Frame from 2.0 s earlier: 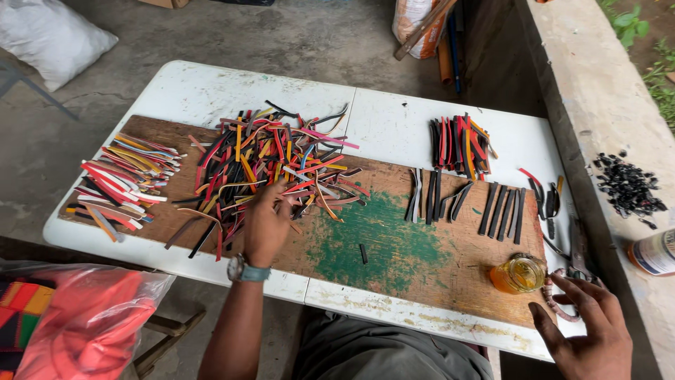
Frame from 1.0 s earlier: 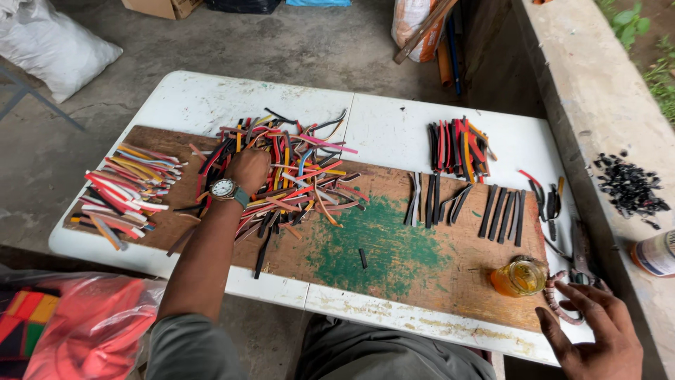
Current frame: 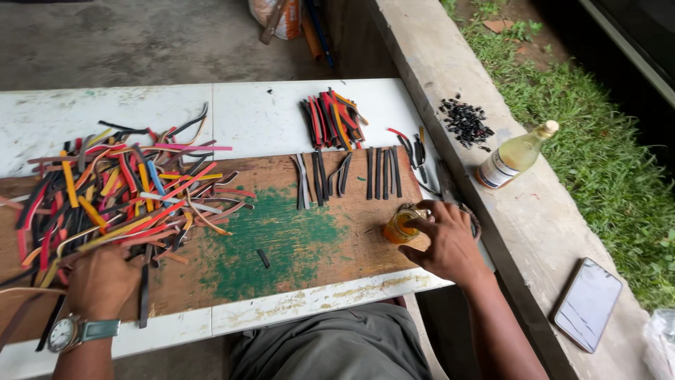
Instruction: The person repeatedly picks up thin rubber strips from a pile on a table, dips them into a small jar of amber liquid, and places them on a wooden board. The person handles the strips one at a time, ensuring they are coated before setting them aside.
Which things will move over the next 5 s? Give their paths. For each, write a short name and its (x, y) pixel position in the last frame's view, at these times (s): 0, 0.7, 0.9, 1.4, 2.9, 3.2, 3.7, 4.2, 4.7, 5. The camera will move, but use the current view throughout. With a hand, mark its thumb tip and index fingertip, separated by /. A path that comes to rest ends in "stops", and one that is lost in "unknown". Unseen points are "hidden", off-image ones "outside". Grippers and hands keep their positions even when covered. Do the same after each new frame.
thin black rubber strip: hidden hidden hidden (277, 216) (347, 260) (350, 265) (349, 260) (349, 248) (352, 246) (357, 250)
left hand: (140, 259)/(124, 259) (140, 261)/(136, 242) (192, 247)/(192, 229) (280, 228)/(277, 210) (338, 259)/(346, 226) (342, 264)/(352, 228) (341, 259)/(351, 221) (341, 253)/(344, 220) (342, 257)/(352, 216) (345, 260)/(357, 220)
right hand: (403, 251)/(408, 222) (396, 249)/(400, 225) (404, 247)/(409, 219) (413, 258)/(414, 235) (391, 283)/(371, 229) (381, 271)/(377, 215) (370, 288)/(363, 243) (417, 244)/(412, 218) (404, 272)/(393, 224) (384, 268)/(383, 207)

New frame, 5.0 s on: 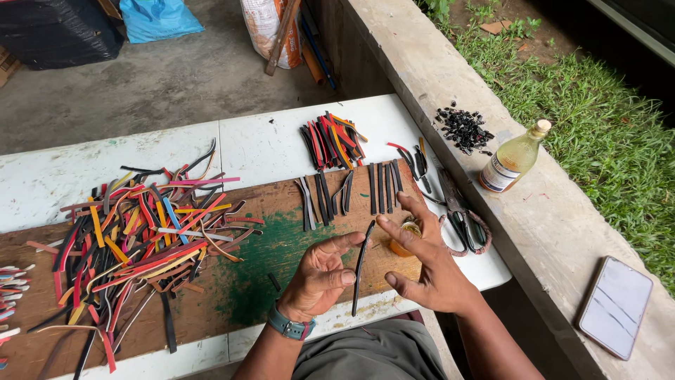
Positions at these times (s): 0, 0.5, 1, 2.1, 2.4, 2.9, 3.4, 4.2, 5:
thin black rubber strip: (360, 267) (357, 266) (355, 261) (351, 245) (351, 229) (372, 196) (365, 197) stops
thin black rubber strip: (169, 322) (169, 322) (169, 322) (169, 322) (169, 322) (169, 322) (169, 322) (169, 322) (205, 286)
left hand: (351, 277)/(360, 237) (348, 275)/(357, 236) (345, 271)/(353, 237) (342, 274)/(349, 224) (350, 256)/(348, 213) (360, 207)/(369, 183) (357, 221)/(362, 199) (175, 277)/(168, 277) (211, 302)/(206, 292)
right hand: (388, 283)/(382, 223) (387, 296)/(371, 247) (377, 310)/(362, 272) (365, 328)/(352, 295) (377, 330)/(368, 293) (454, 281)/(460, 250) (450, 271)/(455, 245) (421, 261)/(424, 235) (406, 270)/(411, 245)

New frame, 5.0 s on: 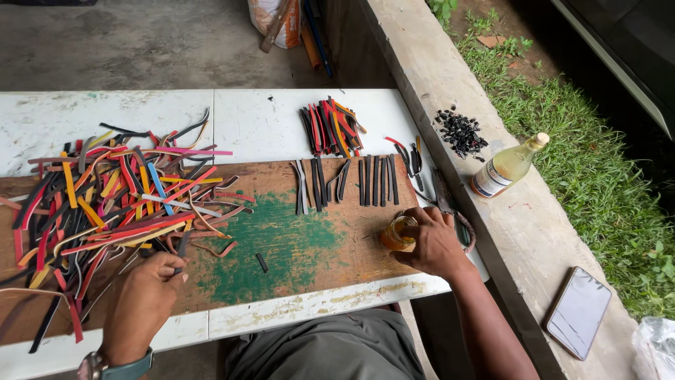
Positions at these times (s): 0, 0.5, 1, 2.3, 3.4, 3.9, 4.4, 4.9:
thin black rubber strip: (181, 256) (248, 242) (338, 268) (345, 254) (336, 236) (346, 240) (351, 236) (350, 216)
left hand: (184, 274)/(179, 263) (249, 242)/(251, 224) (328, 269)/(342, 230) (334, 252)/(344, 215) (331, 249)/(335, 213) (332, 256)/(343, 215) (334, 248)/(340, 218) (332, 246)/(340, 208)
right hand: (393, 257)/(399, 233) (409, 261)/(413, 237) (376, 283)/(365, 234) (364, 284)/(364, 239) (397, 277)/(384, 231) (364, 291)/(348, 253) (358, 283)/(351, 238) (349, 300)/(338, 262)

